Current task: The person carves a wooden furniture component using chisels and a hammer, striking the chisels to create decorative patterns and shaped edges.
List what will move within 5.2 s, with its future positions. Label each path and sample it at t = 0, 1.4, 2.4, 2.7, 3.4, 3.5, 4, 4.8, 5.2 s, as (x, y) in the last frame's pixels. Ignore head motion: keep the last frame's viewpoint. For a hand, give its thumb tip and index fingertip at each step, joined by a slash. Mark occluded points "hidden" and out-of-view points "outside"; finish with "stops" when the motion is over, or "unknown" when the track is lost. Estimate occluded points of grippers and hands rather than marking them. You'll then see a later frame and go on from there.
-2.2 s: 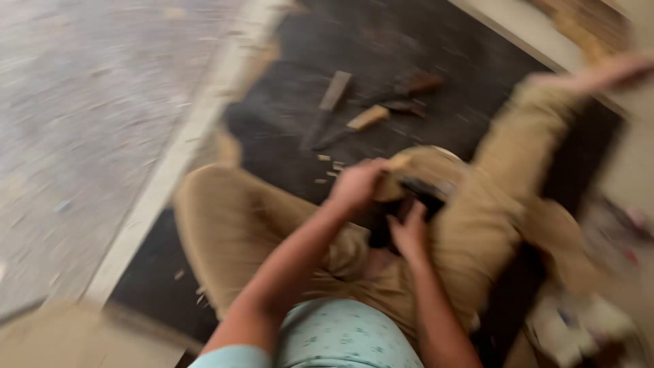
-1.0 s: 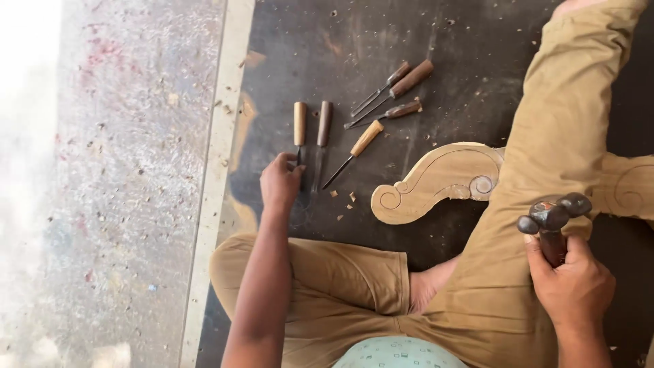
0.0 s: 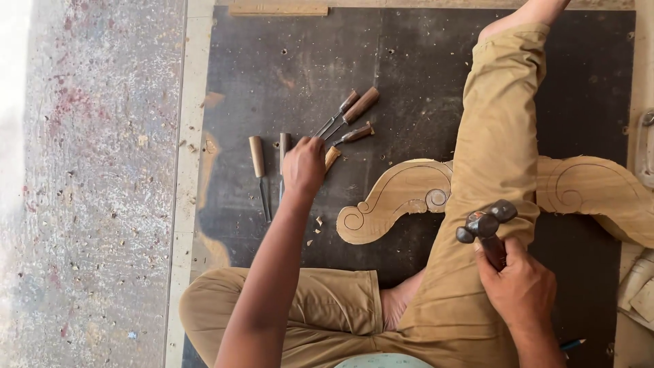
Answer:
ball-peen hammer: (488, 235) (471, 230) (403, 202) (400, 199) (408, 188) (409, 197) (456, 227) (474, 253) (474, 253)
brown chisel with mushroomed yellow end: (342, 139) (345, 190) (327, 196) (326, 200) (342, 206) (339, 210) (322, 222) (390, 193) (387, 184)
carved wooden scroll piece: (433, 184) (433, 184) (432, 173) (431, 167) (424, 146) (417, 150) (408, 141) stops
left hand: (321, 147)/(322, 148) (341, 210)/(343, 203) (342, 225)/(338, 217) (343, 228)/(340, 220) (362, 230)/(360, 223) (360, 233)/(357, 226) (347, 239)/(341, 231) (379, 209)/(380, 206) (383, 202)/(382, 198)
right hand: (478, 246)/(499, 254) (456, 241)/(478, 243) (385, 207)/(392, 207) (383, 206)/(388, 206) (392, 197)/(399, 195) (394, 201)/(400, 197) (429, 231)/(438, 229) (452, 268)/(455, 262) (454, 269)/(458, 262)

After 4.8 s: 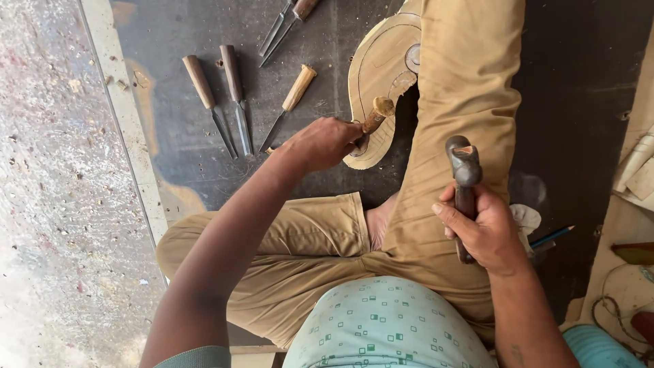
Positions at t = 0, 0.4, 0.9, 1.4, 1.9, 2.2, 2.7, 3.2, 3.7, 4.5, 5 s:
ball-peen hammer: (465, 189) (465, 188) (482, 191) (471, 187) (452, 185) (447, 188) (416, 179) (379, 157) (447, 183) (449, 176) (457, 183)
wide chisel with long dark brown handle: (238, 100) (238, 100) (238, 100) (238, 100) (238, 100) (238, 100) (238, 100) (238, 100) (238, 100) (213, 132) (335, 127)
brown chisel with mushroomed yellow end: (372, 123) (369, 110) (267, 168) (240, 125) (331, 151) (346, 147) (351, 142) (287, 119) (234, 100) stops
left hand: (358, 146)/(358, 142) (360, 137)/(360, 133) (297, 180)/(295, 173) (282, 150)/(277, 143) (358, 167)/(349, 161) (363, 164)/(357, 157) (362, 160)/(358, 152) (363, 161)/(357, 154) (244, 120)/(245, 109) (262, 143)/(253, 136) (343, 157)/(341, 142)
right hand: (438, 208)/(443, 200) (440, 209)/(446, 201) (455, 209)/(458, 203) (449, 206)/(447, 200) (432, 199)/(432, 197) (424, 202)/(427, 199) (399, 200)/(404, 194) (382, 175)/(399, 165) (424, 201)/(430, 197) (426, 190)/(430, 187) (433, 195)/(437, 191)

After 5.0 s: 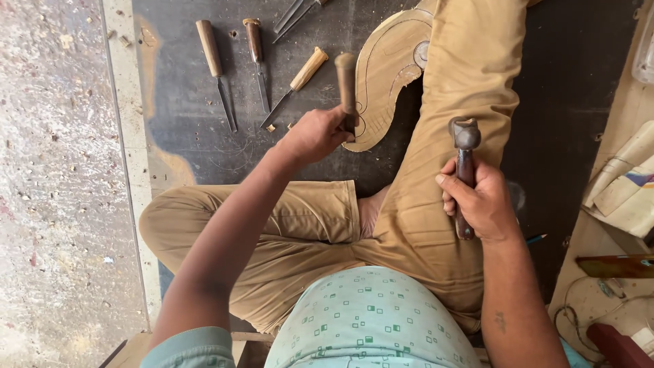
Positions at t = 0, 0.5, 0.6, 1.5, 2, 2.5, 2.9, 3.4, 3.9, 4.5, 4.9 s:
ball-peen hammer: (465, 166) (461, 174) (461, 172) (383, 143) (459, 160) (467, 155) (376, 150) (377, 158) (429, 163) (439, 162) (378, 145)
wide chisel with long dark brown handle: (348, 104) (367, 111) (366, 113) (355, 143) (360, 114) (363, 125) (354, 137) (356, 146) (339, 123) (358, 121) (350, 137)
left hand: (351, 137)/(351, 121) (349, 137)/(353, 127) (350, 137)/(354, 128) (342, 140)/(353, 133) (352, 140)/(355, 129) (353, 141)/(355, 132) (350, 146)/(350, 142) (344, 150)/(350, 144) (347, 147)/(347, 141) (353, 144)/(353, 131) (342, 149)/(352, 140)
right hand: (440, 177)/(444, 174) (436, 190)/(441, 184) (437, 190)/(441, 182) (393, 167)/(403, 152) (429, 182)/(443, 175) (435, 179)/(448, 166) (390, 168)/(401, 155) (389, 174)/(400, 162) (414, 185)/(435, 188) (416, 182)/(432, 181) (392, 162)/(402, 148)

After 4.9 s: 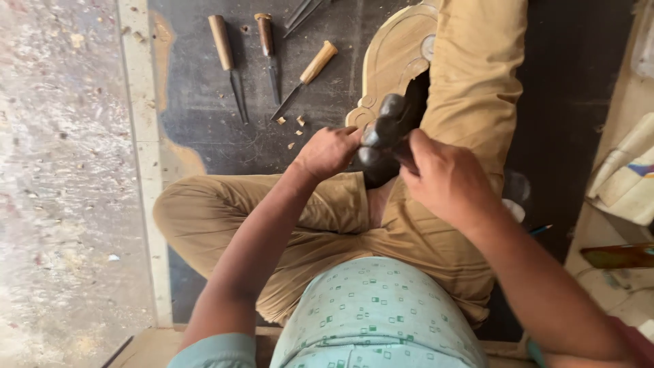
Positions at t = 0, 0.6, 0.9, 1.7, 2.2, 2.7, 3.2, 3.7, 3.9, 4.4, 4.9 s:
ball-peen hammer: (390, 141) (385, 161) (449, 155) (452, 157) (388, 138) (447, 150) (421, 148) (441, 143) (450, 149) (448, 149) (395, 128)
wide chisel with long dark brown handle: (360, 135) (358, 150) (343, 115) (364, 114) (357, 129) (363, 121) (359, 132) (339, 117) (354, 111) (360, 109) (362, 124)
left hand: (352, 146)/(361, 138) (352, 152)/(361, 140) (359, 143)/(356, 130) (366, 140)/(366, 128) (353, 145)/(358, 139) (362, 141)/(361, 132) (358, 143)/(359, 136) (362, 141)/(360, 130) (367, 137)/(366, 121) (370, 137)/(371, 118) (361, 145)/(362, 136)
right hand: (404, 159)/(414, 145) (402, 177)/(412, 169) (431, 177)/(451, 177) (431, 177)/(455, 182) (404, 161)/(416, 150) (431, 175)/(448, 157) (416, 166)/(427, 152) (430, 165)/(448, 166) (433, 169)/(456, 174) (432, 170)/(452, 172) (411, 153)/(423, 139)

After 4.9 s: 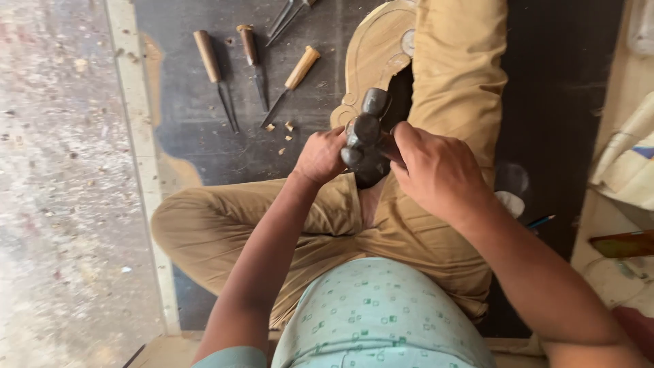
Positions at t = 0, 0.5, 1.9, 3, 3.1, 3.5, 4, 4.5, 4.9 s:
ball-peen hammer: (374, 135) (414, 150) (466, 147) (486, 120) (486, 120) (486, 128) (490, 123) (483, 127) (476, 125)
wide chisel with long dark brown handle: (347, 131) (345, 130) (206, 115) (202, 71) (214, 72) stops
brown chisel with mushroomed yellow end: (253, 66) (253, 66) (253, 66) (253, 66) (253, 66) (253, 66) (253, 66) (250, 74) (213, 81)
left hand: (351, 151)/(351, 142) (353, 141)/(358, 131) (251, 132)/(247, 126) (226, 107)/(213, 95) (222, 106)/(212, 98) (217, 113)/(207, 108) (233, 104)/(222, 104) (252, 98)/(245, 100) (248, 107)/(240, 101)
right hand: (393, 159)/(402, 145) (410, 169)/(408, 150) (448, 165)/(463, 159) (464, 135)/(486, 142) (465, 135)/(487, 143) (469, 141)/(490, 147) (473, 141)/(494, 151) (465, 138)/(485, 139) (460, 138)/(480, 138)

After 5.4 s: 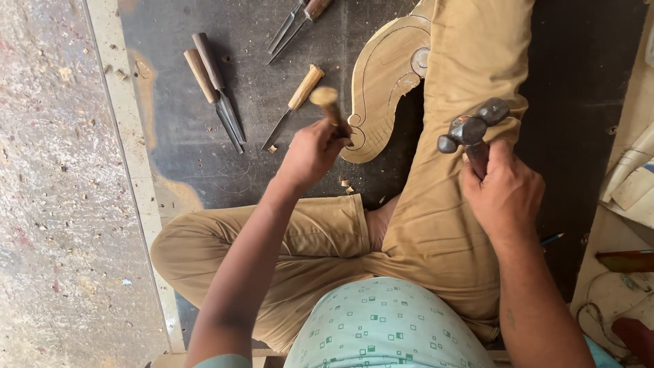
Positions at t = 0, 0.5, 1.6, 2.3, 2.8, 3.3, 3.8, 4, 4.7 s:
ball-peen hammer: (473, 141) (474, 147) (399, 153) (436, 188) (527, 150) (465, 135) (421, 128) (463, 144) (517, 317)
brown chisel with mushroomed yellow end: (335, 116) (373, 120) (369, 143) (371, 148) (369, 140) (368, 144) (369, 140) (371, 140) (364, 136)
left hand: (347, 142)/(344, 131) (360, 137)/(357, 134) (354, 134)/(376, 132) (361, 145)/(373, 145) (361, 149)/(371, 141) (359, 149)/(365, 145) (357, 150)/(365, 143) (355, 148)/(369, 139) (347, 146)/(357, 138)
right hand: (466, 155)/(488, 152) (464, 163)/(487, 166) (416, 178)/(428, 167) (433, 179)/(445, 174) (471, 186)/(495, 165) (451, 169)/(468, 148) (418, 158)/(436, 147) (431, 173)/(449, 168) (464, 326)/(480, 328)

